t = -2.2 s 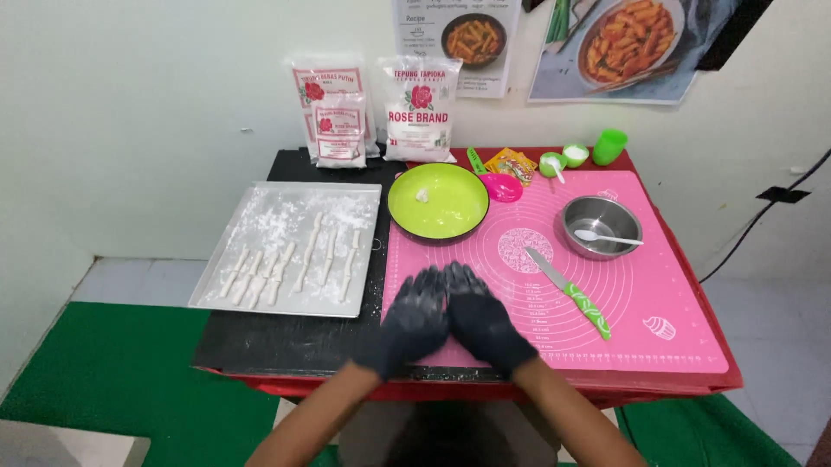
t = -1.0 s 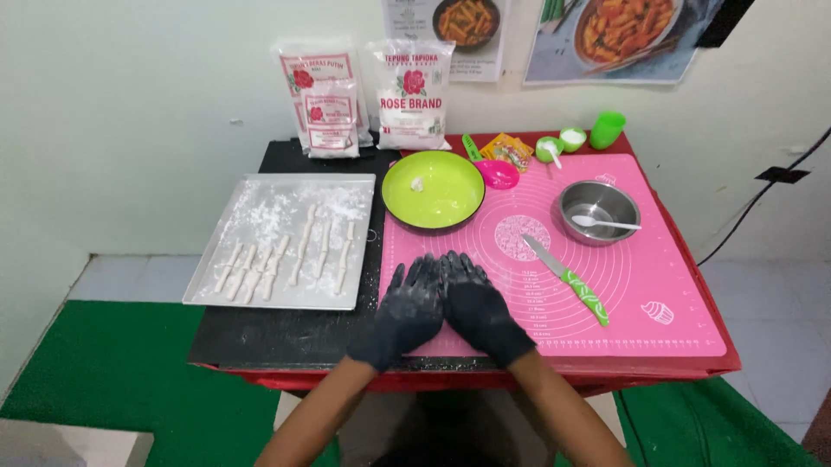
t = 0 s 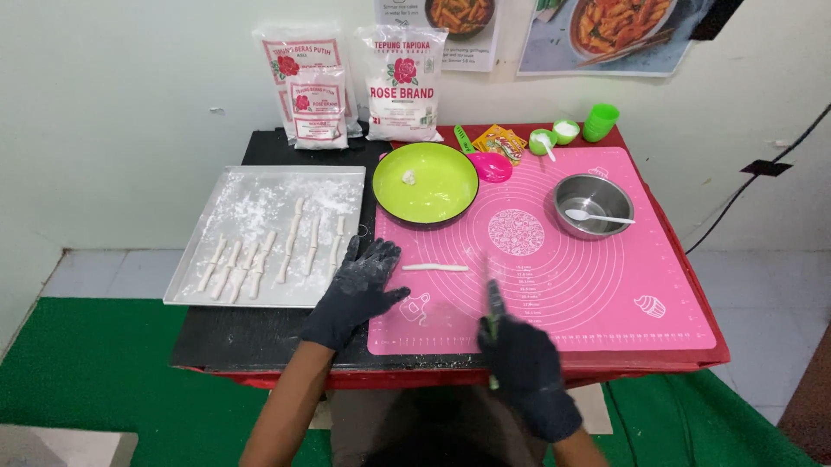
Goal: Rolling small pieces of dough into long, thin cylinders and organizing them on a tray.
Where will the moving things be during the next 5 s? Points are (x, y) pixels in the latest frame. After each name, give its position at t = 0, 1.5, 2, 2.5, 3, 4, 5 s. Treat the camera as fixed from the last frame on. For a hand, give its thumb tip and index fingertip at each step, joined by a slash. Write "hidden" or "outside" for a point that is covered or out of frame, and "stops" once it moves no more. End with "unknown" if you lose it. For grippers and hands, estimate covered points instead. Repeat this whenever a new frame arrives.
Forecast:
knife with green handle: (492, 315) (425, 311) (413, 314) (447, 321) (541, 266) stops
left hand: (406, 293)/(398, 253) (405, 294)/(396, 253) (402, 292)/(399, 254) (397, 287)/(396, 251) (413, 287)/(419, 250) (443, 329)/(444, 289) (449, 326)/(441, 278)
right hand: (491, 327)/(508, 315) (435, 312)/(448, 315) (418, 304)/(430, 311) (460, 323)/(468, 334) (532, 264)/(538, 246) (446, 325)/(446, 292) (442, 306)/(437, 276)

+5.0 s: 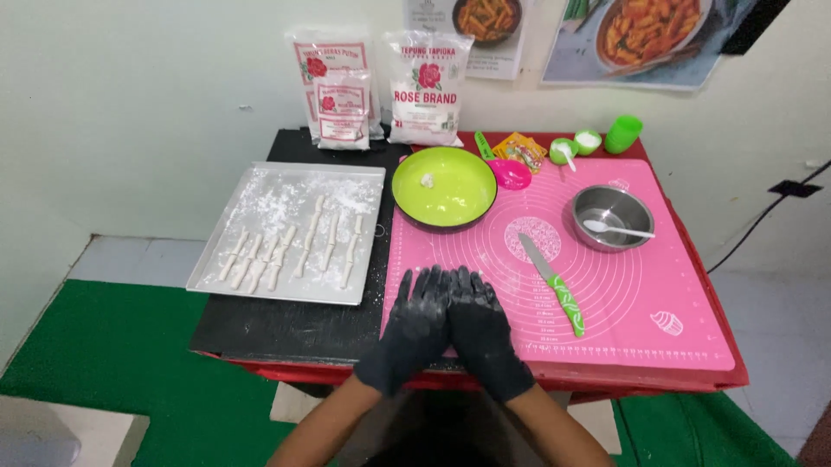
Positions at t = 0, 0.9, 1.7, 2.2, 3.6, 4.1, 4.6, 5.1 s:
thin white dough cylinder: hidden (445, 309) (452, 327) (429, 297) (249, 196) (269, 206) stops
left hand: (460, 329)/(454, 281) (435, 357)/(446, 317) (437, 334)/(444, 314) (431, 312)/(425, 293) (251, 200)/(244, 201) (255, 216)/(245, 208) stops
right hand: (454, 309)/(450, 279) (470, 355)/(458, 315) (474, 340)/(474, 318) (434, 295)/(437, 272) (250, 188)/(255, 185) (261, 176)/(264, 174) (265, 180)/(274, 182) (259, 174)/(263, 178)

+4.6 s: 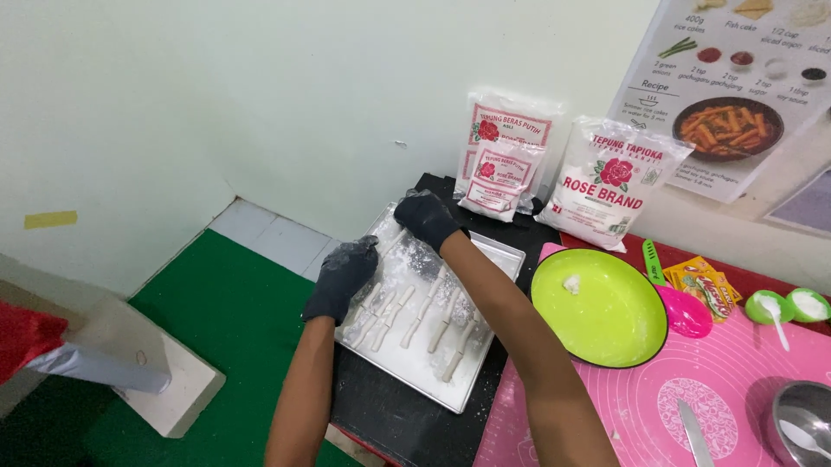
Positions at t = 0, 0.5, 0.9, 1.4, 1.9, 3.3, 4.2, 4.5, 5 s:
knife with green handle: (700, 449) (700, 449) (700, 449) (700, 449) (700, 449) (526, 285) (446, 236) stops
left hand: (378, 254)/(373, 240) (378, 249)/(375, 240) (376, 248)/(374, 238) (377, 249)/(375, 239) (380, 243)/(377, 237) (382, 230)/(383, 210) (384, 236)/(386, 217) stops
right hand: (398, 215)/(405, 218) (396, 211)/(398, 215) (387, 221)/(388, 224) (405, 221)/(403, 223) (417, 217)/(415, 216) (528, 304)/(534, 292) (443, 229)/(445, 225) (439, 233)/(441, 232) (448, 236)/(450, 227)

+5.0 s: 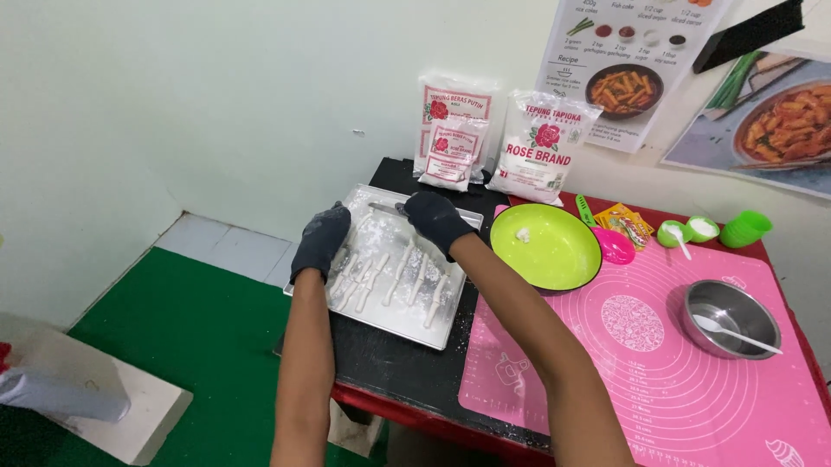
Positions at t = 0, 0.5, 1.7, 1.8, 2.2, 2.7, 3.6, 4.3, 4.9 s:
knife with green handle: (406, 213) (391, 231) (409, 216) (407, 216) (406, 210) (400, 194) (434, 206) (650, 375) (651, 367)
left hand: (344, 216)/(344, 207) (342, 207)/(345, 206) (345, 215)/(345, 205) (346, 216)/(345, 206) (346, 214)/(346, 206) (351, 222)/(351, 206) (360, 217)/(353, 208) (408, 198)/(418, 169) (521, 273)/(532, 252)
right hand: (405, 215)/(406, 206) (392, 235)/(393, 227) (404, 209)/(410, 207) (403, 206)/(409, 207) (399, 201)/(405, 203) (381, 200)/(386, 199) (432, 206)/(434, 200) (652, 388)/(652, 368) (546, 353)/(545, 334)

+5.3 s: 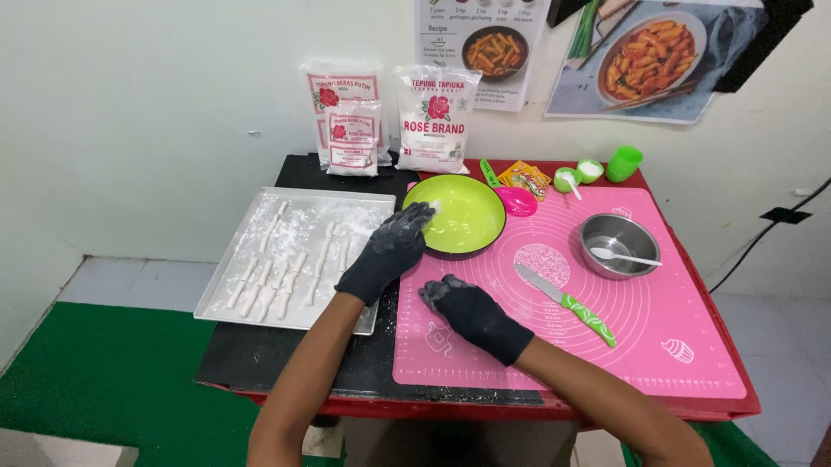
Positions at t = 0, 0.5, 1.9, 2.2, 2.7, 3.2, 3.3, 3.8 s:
left hand: (423, 234)/(436, 212) (414, 232)/(421, 207) (420, 240)/(418, 219) (421, 241)/(419, 220) (422, 235)/(420, 215) (441, 251)/(418, 208) (438, 254)/(416, 209) (434, 239)/(418, 207)
right hand: (432, 305)/(425, 291) (442, 207)/(440, 203) (454, 222)/(448, 209) (448, 211)/(445, 197) (425, 211)/(431, 205) (425, 212)/(426, 206) (427, 215)/(429, 207) (452, 197)/(450, 190)

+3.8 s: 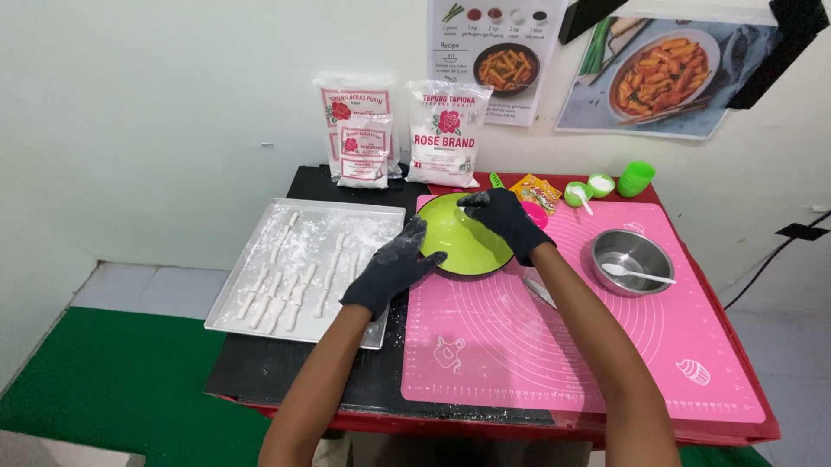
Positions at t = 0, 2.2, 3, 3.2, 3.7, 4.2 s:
lime green shallow bowl: (465, 235) (468, 240) (446, 281) (448, 281) (453, 279) (446, 274)
left hand: (444, 256)/(427, 223) (421, 256)/(424, 228) (429, 239)/(432, 226) (439, 235)/(444, 223) (458, 233)/(459, 224) (417, 202)/(453, 195)
right hand: (461, 213)/(460, 206) (444, 244)/(441, 234) (450, 276)/(446, 270) (446, 288)/(443, 283) (439, 308)/(435, 297) (466, 255)/(461, 230)

